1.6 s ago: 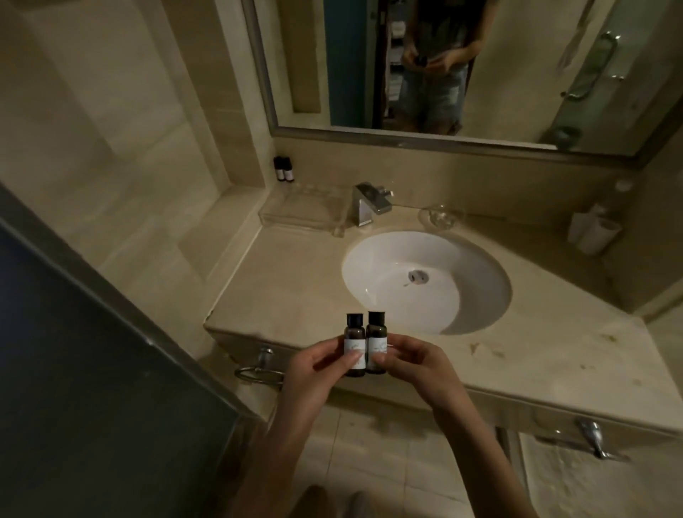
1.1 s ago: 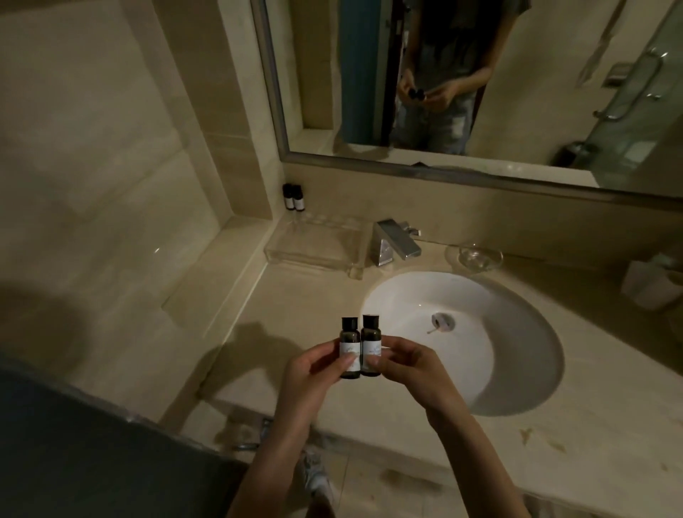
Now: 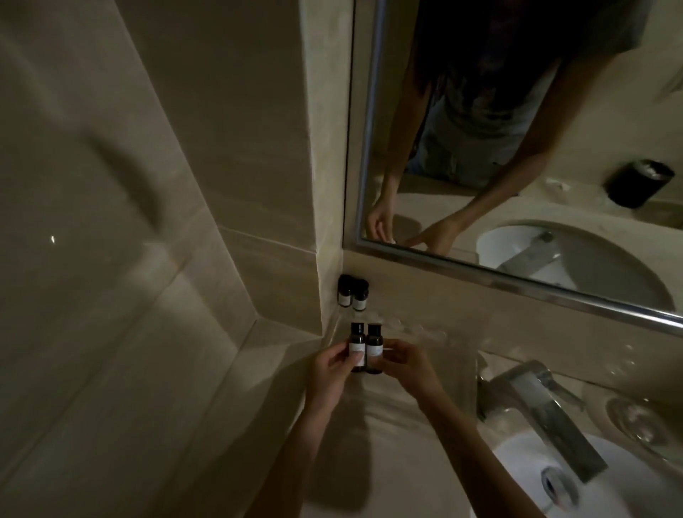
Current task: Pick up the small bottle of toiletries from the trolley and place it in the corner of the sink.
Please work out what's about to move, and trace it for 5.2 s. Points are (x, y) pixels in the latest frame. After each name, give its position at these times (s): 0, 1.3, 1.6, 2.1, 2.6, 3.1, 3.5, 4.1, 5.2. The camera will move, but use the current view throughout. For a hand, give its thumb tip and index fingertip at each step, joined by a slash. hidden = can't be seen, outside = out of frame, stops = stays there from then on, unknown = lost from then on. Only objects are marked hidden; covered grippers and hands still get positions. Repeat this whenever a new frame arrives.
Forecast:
small dark toiletry bottle with white label: (375, 348) (374, 298) stops
small dark toiletry bottle with white label: (357, 347) (358, 333) (363, 330) (376, 330) (389, 303) stops
left hand: (359, 356)/(356, 344) (361, 342)/(355, 330) (360, 348)/(355, 328) (358, 347)/(362, 331) (358, 346)/(362, 334) (361, 351)/(364, 337) (359, 410)/(359, 393) outside unknown
right hand: (374, 366)/(376, 350) (378, 317)/(375, 313) (364, 341)/(364, 328) (369, 340)/(377, 331) (385, 314)/(393, 305) (401, 325)/(402, 322) (401, 393)/(402, 394) outside unknown

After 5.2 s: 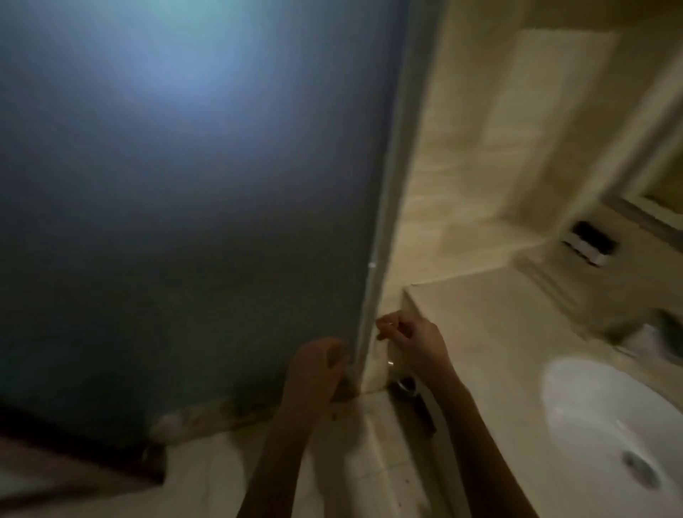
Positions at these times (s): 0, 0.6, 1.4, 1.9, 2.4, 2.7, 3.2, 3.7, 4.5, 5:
left hand: (343, 354)/(341, 342) outside unknown
right hand: (379, 326)/(377, 330) outside unknown

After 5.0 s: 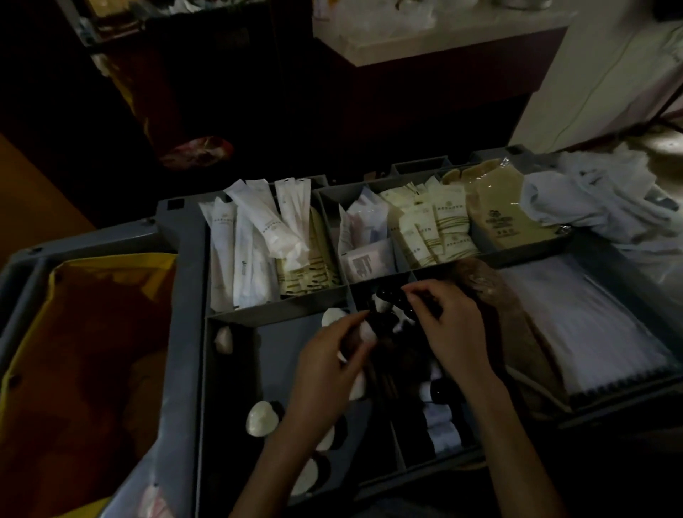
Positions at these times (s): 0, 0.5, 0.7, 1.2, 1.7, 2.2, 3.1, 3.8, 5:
small dark toiletry bottle with white label: (363, 333) (302, 315) (306, 315) (310, 315) (307, 311) (329, 315) outside hidden hidden
small dark toiletry bottle with white label: hidden (382, 293) (383, 294) (389, 280) (342, 297) (372, 316) outside hidden hidden
left hand: (371, 334)/(372, 308) (310, 329)/(302, 309) (321, 332)/(304, 305) (327, 334)/(315, 308) (314, 322)/(314, 305) (329, 328)/(330, 304) outside unknown
right hand: (412, 295)/(407, 289) (374, 298)/(384, 273) (377, 304)/(384, 272) (380, 286)/(390, 256) (346, 293)/(342, 272) (381, 311)/(369, 293) outside unknown

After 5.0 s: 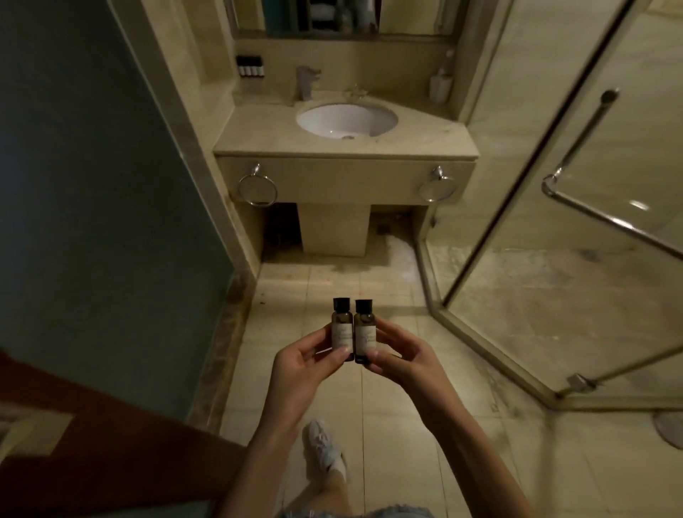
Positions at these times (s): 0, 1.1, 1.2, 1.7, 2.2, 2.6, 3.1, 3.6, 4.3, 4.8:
small dark toiletry bottle with white label: (341, 329) (298, 132) (299, 119) (303, 97) (282, 69) (266, 53) (254, 57) (248, 70) stops
small dark toiletry bottle with white label: (365, 331) (315, 130) (320, 114) (314, 99) (291, 69) (273, 47) (261, 60) (254, 67) stops
left hand: (349, 352)/(341, 322) (305, 145)/(295, 141) (306, 131)/(295, 129) (308, 110)/(307, 105) (286, 82)/(282, 75) (269, 62)/(268, 60) (258, 69)/(257, 62) (252, 79)/(248, 76) stops
right hand: (362, 351)/(365, 315) (317, 141)/(314, 136) (320, 123)/(318, 120) (314, 108)/(311, 107) (292, 76)/(289, 75) (274, 55)/(272, 52) (262, 64)/(261, 67) (255, 73)/(254, 73) (255, 80)/(253, 71) (255, 80)/(255, 75)

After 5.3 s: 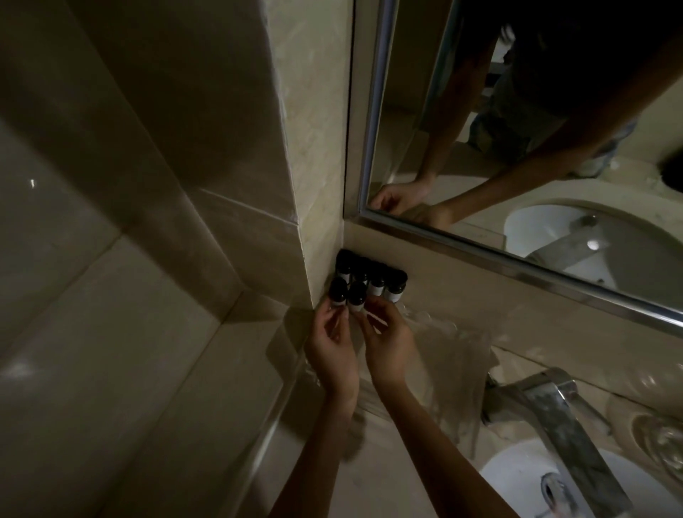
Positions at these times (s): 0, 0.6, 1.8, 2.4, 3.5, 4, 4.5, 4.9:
small dark toiletry bottle with white label: (337, 294) (337, 282) (340, 310) (340, 310) hidden hidden hidden hidden
small dark toiletry bottle with white label: (356, 297) (355, 286) (359, 311) (359, 311) hidden hidden hidden hidden
left hand: (345, 314)/(331, 295) (347, 311)/(342, 290) outside outside unknown
right hand: (359, 312)/(364, 300) (360, 304)/(367, 294) outside outside unknown

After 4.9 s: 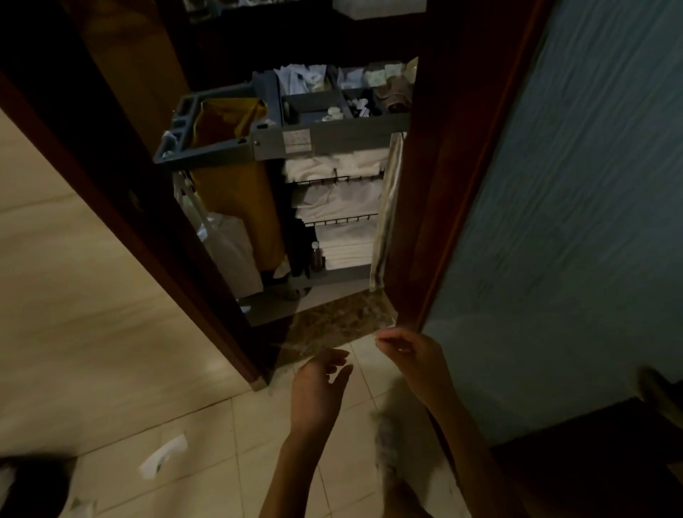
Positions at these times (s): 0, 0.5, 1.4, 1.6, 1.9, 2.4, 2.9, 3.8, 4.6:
left hand: (350, 363)/(350, 352) (369, 240)/(371, 231) (292, 140)/(292, 139) (276, 139)/(277, 136) (277, 137)/(278, 133) (267, 125)/(268, 119) (316, 106)/(319, 100) (340, 101)/(340, 91) (336, 105)/(337, 99)
right hand: (379, 343)/(376, 337) (401, 204)/(398, 195) (306, 135)/(302, 129) (287, 134)/(285, 130) (289, 132)/(285, 126) (281, 119)/(277, 115) (334, 97)/(334, 96) (347, 98)/(349, 96) (346, 99)/(351, 100)

